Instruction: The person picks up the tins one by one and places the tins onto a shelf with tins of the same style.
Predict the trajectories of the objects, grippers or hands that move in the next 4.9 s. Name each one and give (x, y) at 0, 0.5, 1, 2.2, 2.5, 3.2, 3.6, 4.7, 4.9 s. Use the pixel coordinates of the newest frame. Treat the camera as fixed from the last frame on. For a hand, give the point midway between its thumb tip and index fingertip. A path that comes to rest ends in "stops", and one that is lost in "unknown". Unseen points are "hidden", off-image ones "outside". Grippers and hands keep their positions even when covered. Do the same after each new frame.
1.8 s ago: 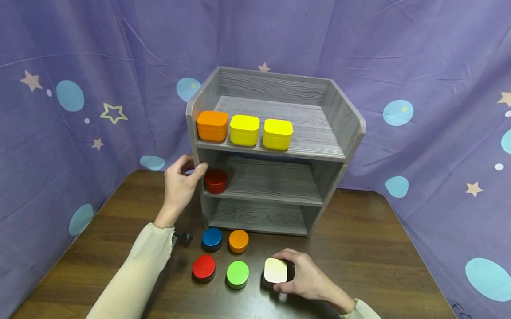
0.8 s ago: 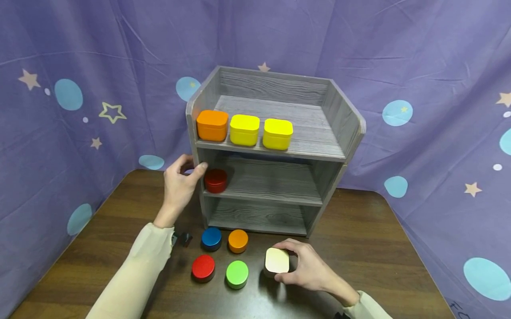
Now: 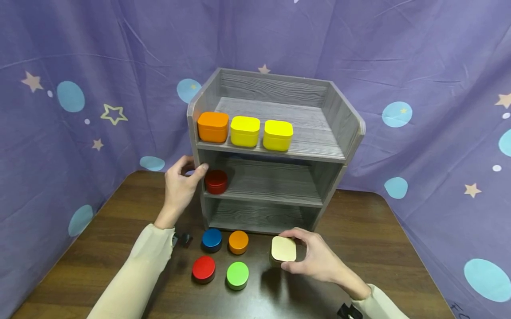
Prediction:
gold square tin: (283, 251) (289, 238) (295, 225) (306, 189) (311, 177) (315, 162) (314, 155) (309, 142) (309, 142)
right hand: (274, 252) (280, 238) (285, 225) (297, 189) (301, 177) (305, 161) (304, 152) (300, 139) (301, 138)

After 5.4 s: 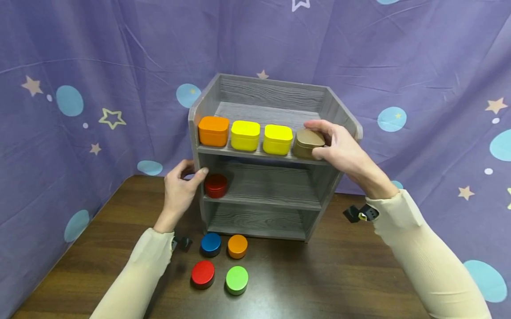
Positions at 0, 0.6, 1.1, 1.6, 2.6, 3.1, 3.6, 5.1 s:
right hand: (302, 138) (304, 137) (310, 135) (321, 150) (302, 188) (290, 199) (277, 210) (247, 231)

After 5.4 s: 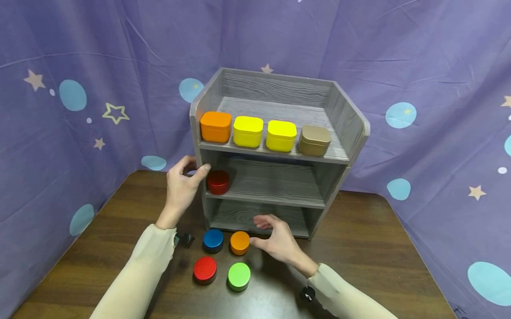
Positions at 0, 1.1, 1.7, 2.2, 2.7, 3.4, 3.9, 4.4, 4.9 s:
orange round tin: (240, 243) (240, 243) (239, 242) (240, 242) (241, 243) (241, 240) (241, 236) (242, 234) (243, 228)
right hand: (246, 229) (235, 234) (231, 240) (233, 242) (233, 242) (233, 240) (233, 237) (233, 233) (235, 228)

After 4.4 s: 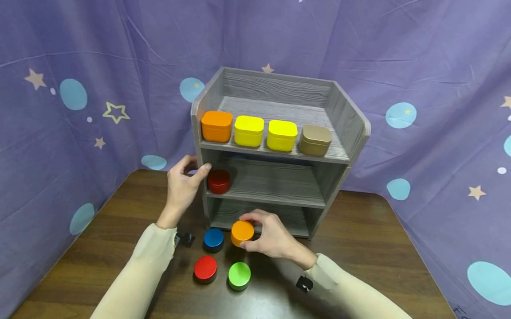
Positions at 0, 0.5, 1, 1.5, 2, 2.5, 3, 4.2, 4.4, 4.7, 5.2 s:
orange round tin: (243, 233) (244, 227) (246, 219) (247, 206) (245, 194) (244, 187) stops
right hand: (234, 233) (235, 227) (238, 218) (239, 205) (238, 194) (236, 186) (235, 183) (245, 184) (250, 187) (251, 191) (254, 202)

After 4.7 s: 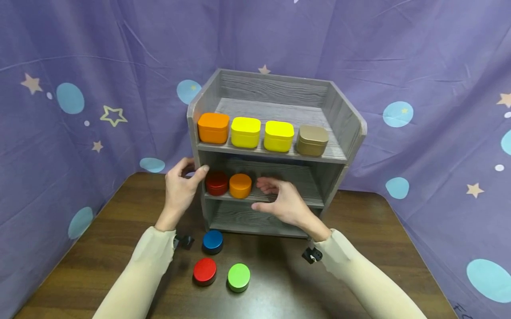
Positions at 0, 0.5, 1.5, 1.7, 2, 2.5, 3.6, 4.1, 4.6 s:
right hand: (249, 192) (252, 203) (246, 228) (245, 232) (243, 240) (239, 251) (234, 268) (232, 275) (231, 279)

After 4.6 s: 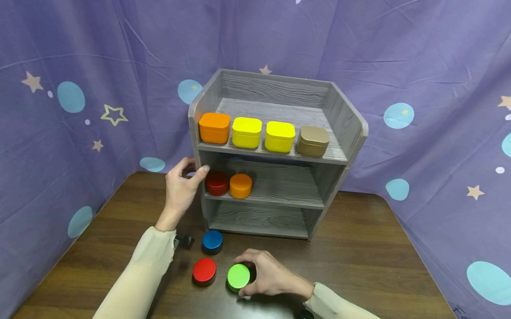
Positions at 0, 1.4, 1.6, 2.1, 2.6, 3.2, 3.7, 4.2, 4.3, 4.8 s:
green round tin: (238, 277) (237, 276) (238, 275) (240, 268) (243, 260) (248, 247) (252, 237) (255, 225) (256, 223) (259, 214)
right hand: (231, 279) (229, 279) (229, 278) (232, 269) (234, 261) (238, 248) (242, 238) (247, 224) (247, 222) (250, 214)

